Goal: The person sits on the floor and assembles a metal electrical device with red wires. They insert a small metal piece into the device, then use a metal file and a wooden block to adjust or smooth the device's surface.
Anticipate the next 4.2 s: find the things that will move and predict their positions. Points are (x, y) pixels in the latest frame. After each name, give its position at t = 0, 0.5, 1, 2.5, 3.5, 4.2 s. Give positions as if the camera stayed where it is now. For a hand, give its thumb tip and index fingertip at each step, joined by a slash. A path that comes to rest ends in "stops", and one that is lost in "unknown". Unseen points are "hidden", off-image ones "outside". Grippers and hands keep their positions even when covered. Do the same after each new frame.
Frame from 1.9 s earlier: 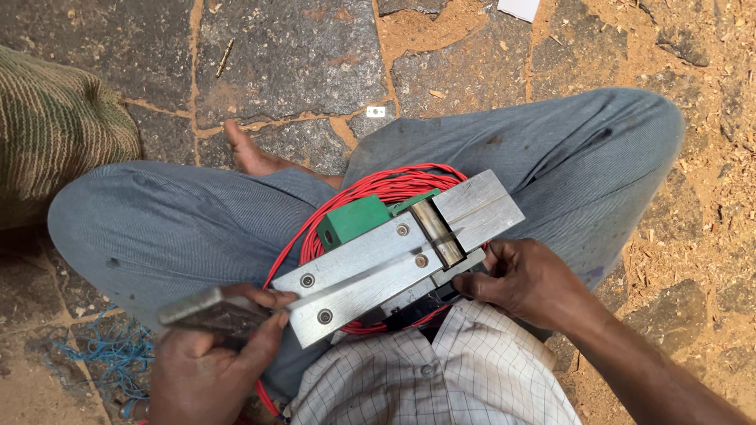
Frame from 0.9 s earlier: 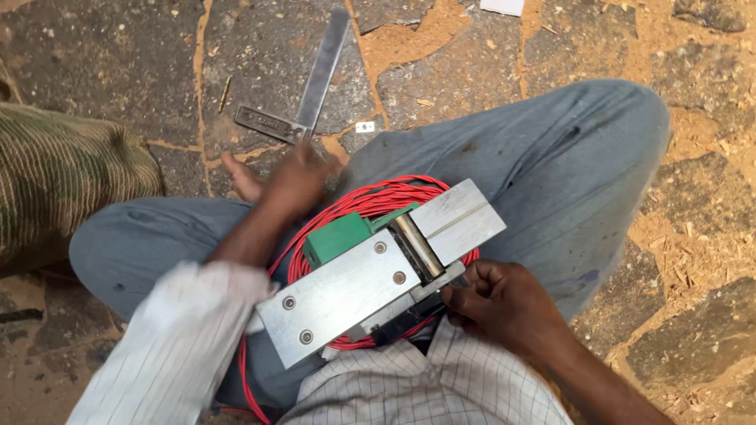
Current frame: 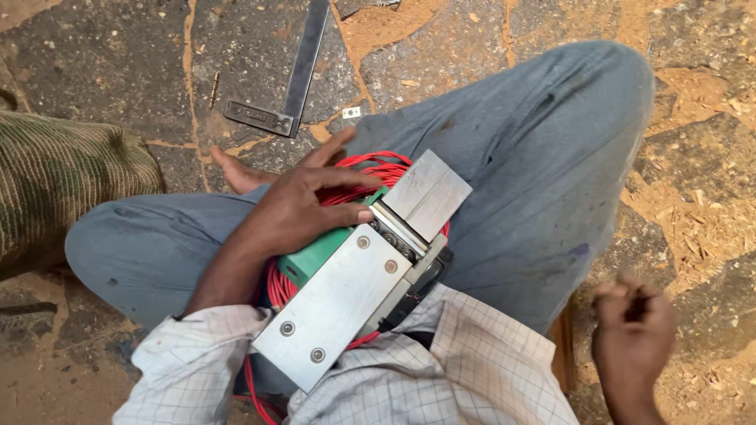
green electric planer with coiled red cord: (352, 267) (371, 266) (414, 263) (424, 264) (419, 266) (416, 265)
wooden block: (563, 348) (561, 328) (530, 245) (285, 261) (333, 261) (313, 263)
left hand: (370, 221)/(378, 183) (373, 214)/(379, 204) (390, 207)/(394, 200) stops
right hand: (599, 297)/(606, 287) (560, 321)/(578, 316) (624, 291)/(706, 213) (529, 257)/(523, 196) (542, 273)/(538, 215) (532, 267)/(526, 213)

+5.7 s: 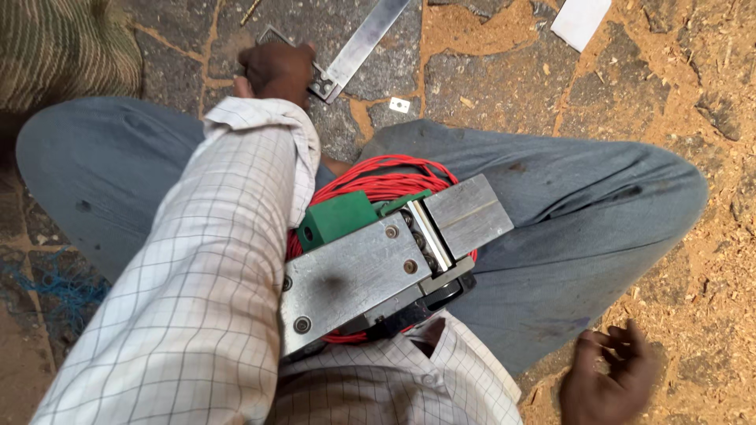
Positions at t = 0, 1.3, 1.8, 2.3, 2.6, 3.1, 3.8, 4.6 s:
green electric planer with coiled red cord: (380, 253) (370, 243) (368, 244) (366, 243) (364, 244) (362, 244) (376, 250) (382, 257)
metal try square: (340, 67) (192, 294) (199, 292) (209, 292) (209, 324) (219, 329) (670, 309) (582, 407)
left hand: (311, 45)/(253, 61) (213, 302)/(199, 291) (226, 293)/(215, 278) (229, 300)/(218, 284) (231, 333)/(214, 314) (251, 332)/(238, 315) (414, 198)/(412, 186) (409, 207)/(406, 202)
right hand: (575, 339)/(610, 327) (453, 274)/(459, 295) (445, 279)/(465, 301) (439, 284)/(465, 304) (449, 275)/(461, 297) (446, 273)/(466, 296) (596, 266)/(574, 286) (558, 366)/(535, 353)

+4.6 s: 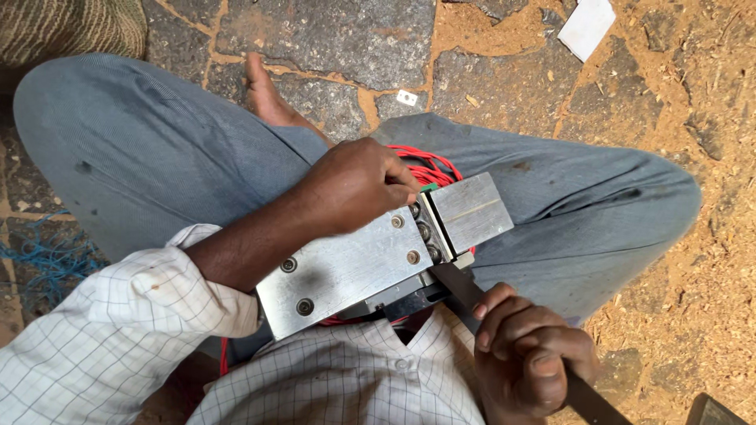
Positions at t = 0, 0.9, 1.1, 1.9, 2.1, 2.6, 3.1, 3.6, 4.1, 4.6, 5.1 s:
green electric planer with coiled red cord: (376, 250) (377, 255) (378, 253) (377, 255) (376, 253) (382, 257) (383, 259) (385, 262) (383, 257) (389, 264) (389, 264)
metal try square: (585, 399) (657, 358) (518, 398) (534, 395) (687, 357) (668, 313) (611, 348) (558, 370) (657, 315) (443, 19) (394, 41)
left hand: (412, 199)/(409, 195) (410, 203)/(408, 197) (412, 204)/(410, 199) (411, 202)/(407, 198) (411, 200)/(406, 194) (412, 201)/(409, 198) (416, 203)/(412, 198) (413, 198)/(413, 199) (415, 195)/(413, 193) (391, 106)/(399, 115) (411, 32)/(421, 33)
right hand: (557, 362)/(532, 349) (547, 316)/(529, 326) (514, 365)/(500, 365) (515, 375)/(491, 360) (681, 352)/(581, 299) (703, 359)/(555, 292) (645, 371)/(538, 326) (512, 352)/(515, 348) (689, 305)/(607, 270) (437, 37)/(424, 68) (407, 110)/(395, 134)

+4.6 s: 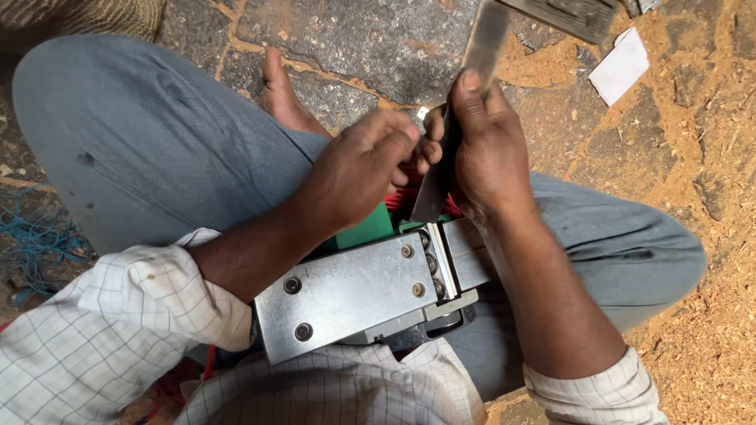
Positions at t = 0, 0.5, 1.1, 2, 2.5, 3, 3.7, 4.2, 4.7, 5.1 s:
green electric planer with coiled red cord: (380, 279) (380, 279) (380, 279) (380, 279) (380, 279) (380, 279) (391, 292) stops
metal try square: (482, 53) (425, 60) (513, 79) (540, 91) (475, 79) (416, 108) (706, 332) outside outside outside
left hand: (413, 131)/(417, 137) (443, 53)/(452, 54) (531, 81)/(530, 69) (571, 90)/(576, 93) (485, 87)/(486, 81) (426, 100)/(421, 98) (447, 256)/(437, 255) (442, 245)/(446, 253) (461, 248)/(457, 252) (449, 246)/(447, 254)
right hand: (473, 71)/(453, 98) (428, 136)/(412, 157) (469, 162)/(445, 172) (499, 169)/(469, 168) (457, 158)/(433, 176) (430, 156)/(418, 179) (675, 346)/(628, 355) (583, 367)/(556, 378) (556, 374)/(536, 383) (555, 403)/(535, 411)

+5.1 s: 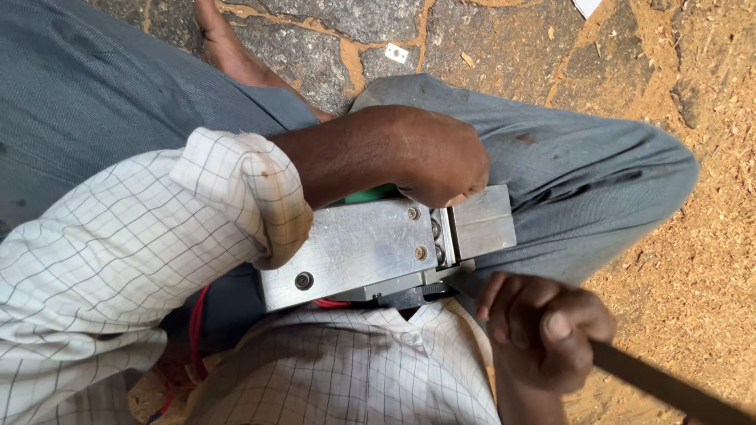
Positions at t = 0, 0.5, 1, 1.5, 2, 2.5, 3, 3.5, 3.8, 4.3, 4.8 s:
green electric planer with coiled red cord: (386, 248) (386, 249) (387, 245) (387, 246) (379, 238) (379, 238) (359, 228) (365, 233) (385, 240) (378, 237) (376, 234)
metal try square: (644, 378) (640, 370) (634, 368) (584, 400) (725, 167) (230, 173) (256, 198) (261, 193) (265, 197) (270, 201) (265, 207)
left hand: (438, 191)/(438, 199) (444, 195)/(440, 200) (442, 192)/(440, 199) (438, 196)/(439, 200) (571, 162)/(530, 159) (238, 182)/(244, 169) (225, 214)/(220, 191) (232, 206)/(229, 182) (240, 208)/(241, 190) (242, 212)/(244, 196) (234, 221)/(234, 202)
right hand: (564, 324)/(545, 335) (567, 309)/(540, 324) (553, 309)/(533, 324) (561, 356)/(529, 350) (610, 257)/(624, 256) (541, 269)/(553, 264) (432, 275)/(445, 297) (434, 281)/(448, 308) (459, 280)/(457, 255) (441, 260)/(440, 248) (465, 271)/(466, 265)

